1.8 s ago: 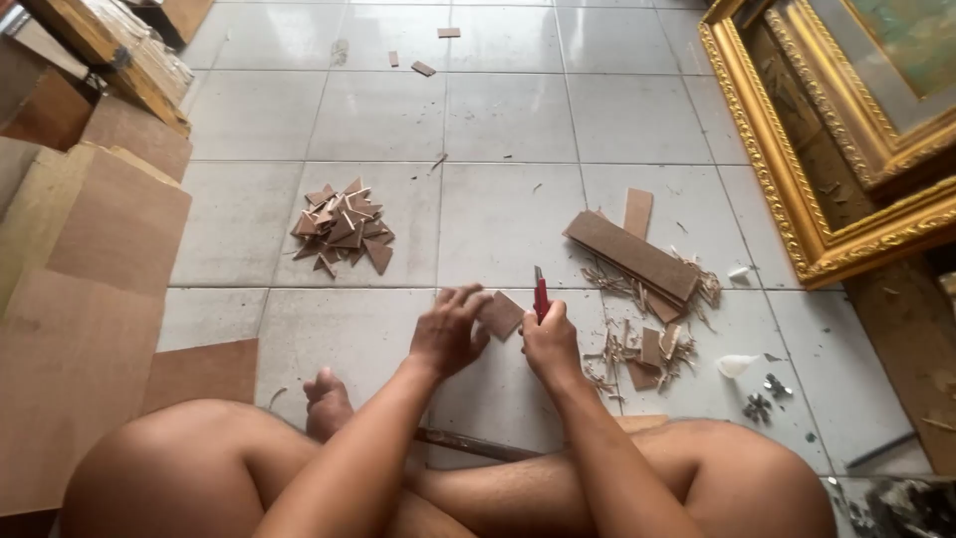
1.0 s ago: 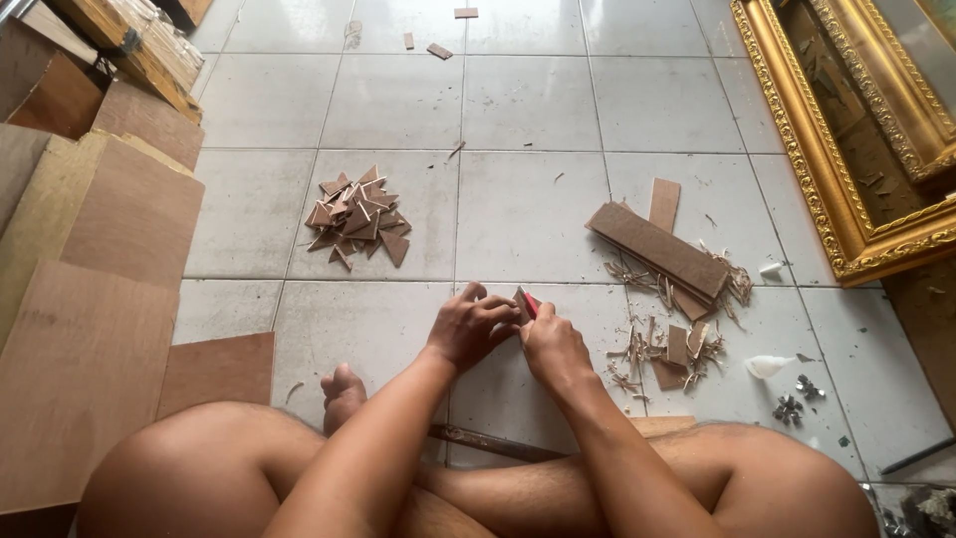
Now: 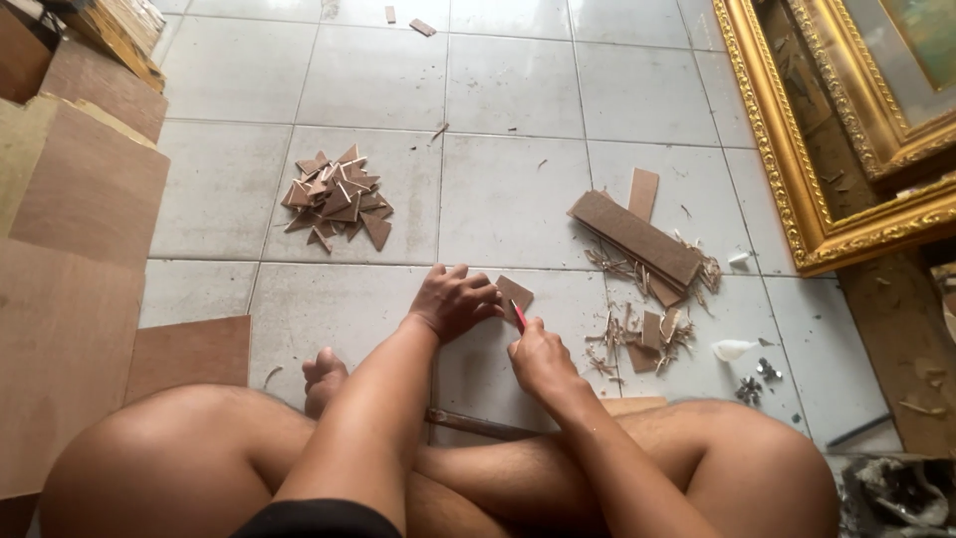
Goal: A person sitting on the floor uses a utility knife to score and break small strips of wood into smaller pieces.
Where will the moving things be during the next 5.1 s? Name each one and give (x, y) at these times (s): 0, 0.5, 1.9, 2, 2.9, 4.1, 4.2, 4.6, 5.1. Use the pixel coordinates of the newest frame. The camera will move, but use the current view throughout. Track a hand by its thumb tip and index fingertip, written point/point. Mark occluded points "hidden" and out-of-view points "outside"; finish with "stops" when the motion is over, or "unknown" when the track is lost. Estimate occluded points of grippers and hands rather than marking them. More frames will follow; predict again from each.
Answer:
red utility knife: (518, 315) (541, 337) (562, 261) (559, 261) (547, 277) (516, 327) stops
small plywood triangle: (500, 303) (500, 294) (508, 273) (509, 278) (513, 298) (486, 308) stops
left hand: (502, 309)/(487, 300) (495, 302)/(490, 284) (524, 275)/(517, 275) (521, 277)/(516, 282) (522, 291)/(513, 300) (480, 299)/(475, 312) stops
right hand: (523, 343)/(533, 336) (535, 359)/(543, 359) (539, 280)/(546, 281) (537, 279)/(545, 282) (528, 278)/(530, 300) (509, 319)/(533, 357) stops

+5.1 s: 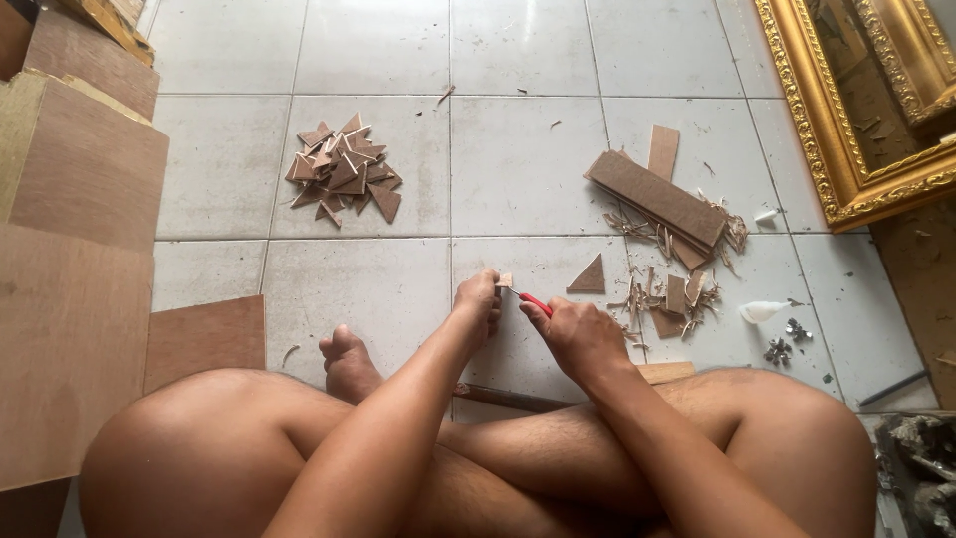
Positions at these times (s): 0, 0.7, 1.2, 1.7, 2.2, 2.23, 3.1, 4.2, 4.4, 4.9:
red utility knife: (535, 302) (537, 301) (537, 304) (535, 295) (532, 286) (534, 289) (574, 255) (536, 286) (539, 304) (540, 304)
small plywood triangle: (503, 282) (506, 284) (507, 284) (507, 285) (506, 284) (507, 285) (513, 265) (498, 285) stops
left hand: (497, 274)/(497, 288) (499, 276)/(500, 290) (499, 276)/(496, 289) (500, 277)/(493, 289) (501, 275)/(490, 288) (502, 275)/(490, 289) (535, 265)/(518, 262) (489, 279)/(499, 291) stops
right hand: (528, 296)/(553, 330) (531, 293)/(555, 336) (529, 298)/(555, 336) (526, 294)/(552, 321) (524, 283)/(550, 307) (527, 281)/(551, 307) (543, 263)/(545, 273) (528, 274)/(536, 321) (531, 291)/(555, 346) (527, 291)/(552, 342)

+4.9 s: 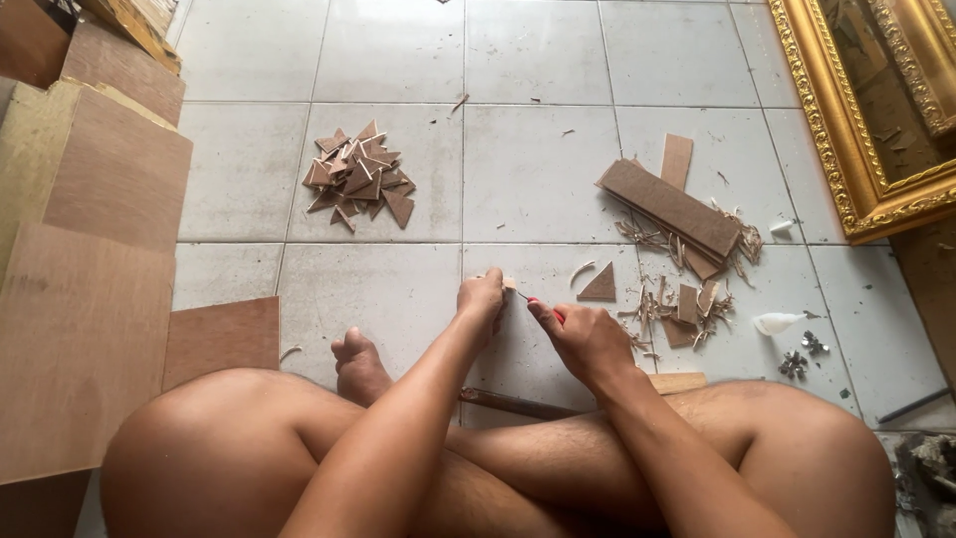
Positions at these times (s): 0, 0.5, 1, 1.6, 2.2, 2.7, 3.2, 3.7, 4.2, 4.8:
red utility knife: (547, 309) (544, 308) (545, 308) (538, 305) (530, 293) (575, 268) (520, 206) (590, 236) (585, 281) (608, 257)
small plywood triangle: (508, 285) (508, 284) (508, 283) (509, 285) (508, 285) (532, 280) (479, 225) (438, 202) (396, 178) (396, 178)
small plywood triangle: (599, 284) (599, 284) (599, 284) (599, 284) (599, 284) (599, 284) (599, 284) hidden hidden (581, 293)
left hand: (495, 277)/(504, 292) (496, 277)/(504, 292) (497, 278)/(505, 293) (499, 277)/(505, 293) (488, 271)/(495, 288) (535, 276)/(529, 300) (499, 272)/(517, 288) (541, 287)/(541, 298) (521, 295)/(522, 298) (577, 296)/(556, 287)
right hand: (533, 296)/(559, 347) (533, 294)/(556, 348) (532, 295)/(561, 346) (528, 290)/(551, 339) (522, 278)/(549, 313) (546, 266)/(549, 289) (491, 217)/(483, 240) (557, 262)/(567, 277) (601, 294)/(582, 290) (583, 278)/(579, 267)

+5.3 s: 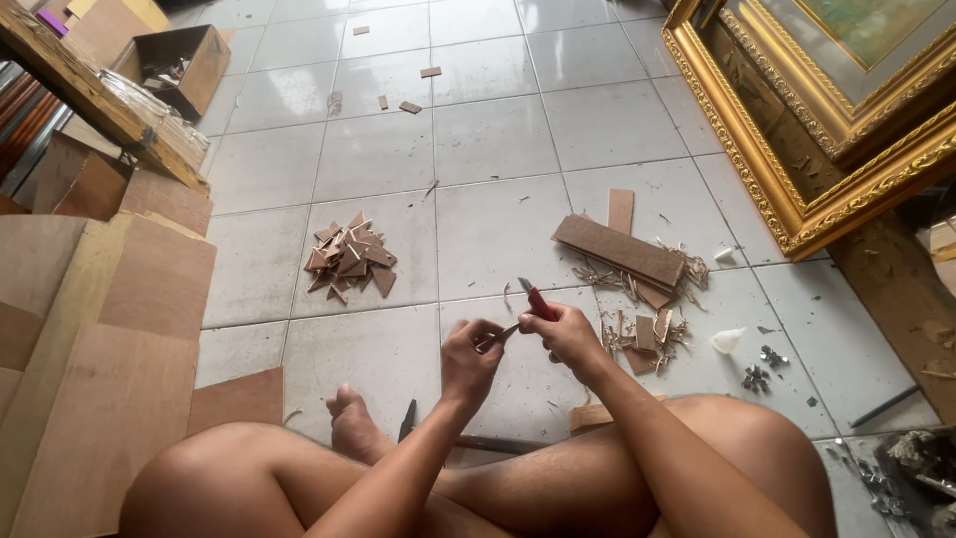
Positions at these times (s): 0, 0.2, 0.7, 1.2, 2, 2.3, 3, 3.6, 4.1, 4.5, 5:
red utility knife: (539, 303) (542, 303) (543, 308) (534, 319) (520, 349) (519, 350) (515, 351) (514, 350) (516, 342) (555, 315) (536, 327)
left hand: (502, 339)/(504, 330) (495, 328)/(499, 328) (493, 319)/(496, 324) (497, 316)/(508, 340) (479, 335)/(494, 348) (484, 341)/(497, 354) (485, 340)/(500, 353) (487, 339)/(502, 356) (488, 337)/(501, 351) (501, 335)/(495, 353) (519, 330)/(512, 349)
right hand: (521, 319)/(522, 319) (521, 322)/(523, 321) (514, 326)/(520, 328) (511, 336)/(517, 340) (504, 338)/(537, 380) (504, 339)/(538, 380) (501, 337)/(534, 382) (504, 334)/(533, 376) (507, 331)/(537, 365) (529, 312)/(531, 331) (508, 326)/(515, 348)

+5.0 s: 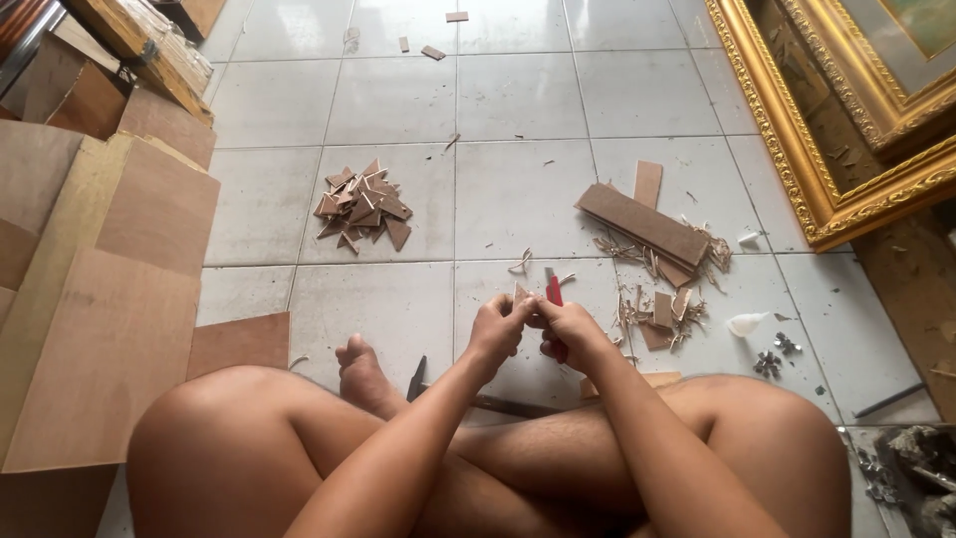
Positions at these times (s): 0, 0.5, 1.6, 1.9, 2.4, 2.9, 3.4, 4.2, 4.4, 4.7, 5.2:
red utility knife: (554, 296) (530, 293) (529, 316) (525, 316) (525, 314) (528, 302) (578, 277) (563, 254) (566, 246) (548, 259) (530, 278)
small plywood triangle: (521, 297) (504, 299) (506, 302) (506, 301) (508, 303) (510, 304) (526, 301) (521, 272) (517, 267) (506, 274) (506, 274)
left hand: (537, 297)/(526, 316) (499, 298)/(504, 311) (495, 302)/(507, 313) (497, 303)/(508, 313) (495, 303)/(505, 312) (499, 303)/(507, 314) (521, 297)/(516, 313) (516, 261)/(506, 285) (509, 262)/(505, 284) (497, 269)/(495, 287) (500, 273)/(495, 284)
right hand: (526, 292)/(530, 315) (513, 293)/(517, 323) (518, 306)/(546, 345) (516, 306)/(544, 346) (514, 306)/(544, 339) (520, 294)/(549, 322) (558, 270)/(553, 298) (540, 257)/(536, 265) (538, 246)/(538, 254) (550, 254)/(535, 286) (519, 272)/(538, 306)

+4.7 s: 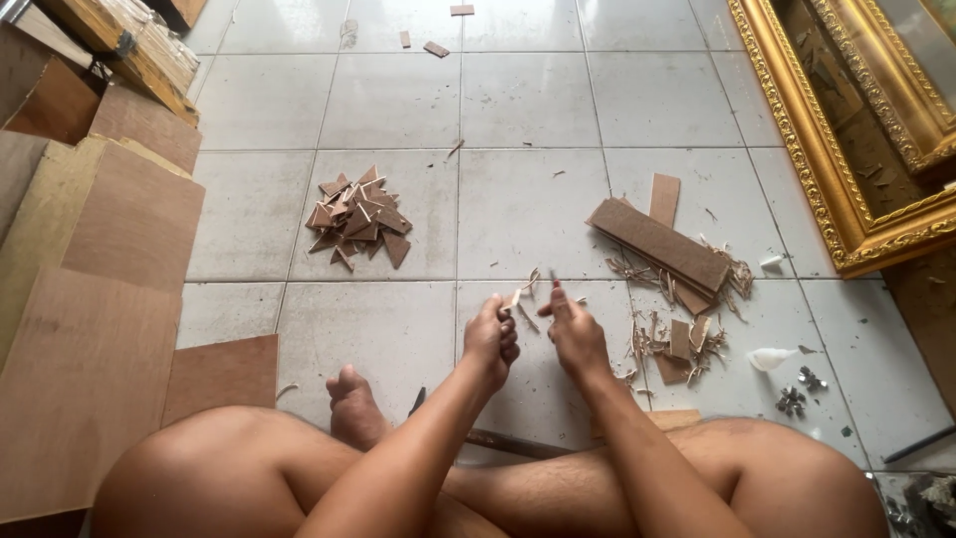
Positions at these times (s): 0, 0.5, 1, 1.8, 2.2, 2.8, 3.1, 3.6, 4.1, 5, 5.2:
red utility knife: (557, 288) (537, 309) (538, 304) (602, 274) (522, 301) (502, 273) (610, 295) (532, 300) (503, 257) (729, 248) (723, 249)
small plywood triangle: (511, 302) (511, 301) (510, 296) (512, 285) (435, 291) (440, 275) (462, 300) (458, 312) hidden hidden hidden
left hand: (500, 296)/(499, 317) (504, 299)/(498, 312) (506, 294)/(498, 308) (508, 273)/(499, 303) (417, 288)/(443, 301) (443, 285)/(458, 294) (469, 309)/(452, 302) (450, 311)/(460, 313) (434, 317)/(464, 321) (510, 316)/(514, 307) (510, 318)/(495, 285)
right hand: (560, 286)/(542, 316) (526, 305)/(545, 339) (525, 301)/(545, 335) (594, 271)/(589, 309) (507, 298)/(499, 284) (489, 280)/(477, 262) (582, 285)/(584, 283) (502, 302)/(507, 321) (471, 268)/(476, 274) (695, 277)/(711, 260) (680, 275)/(712, 258)

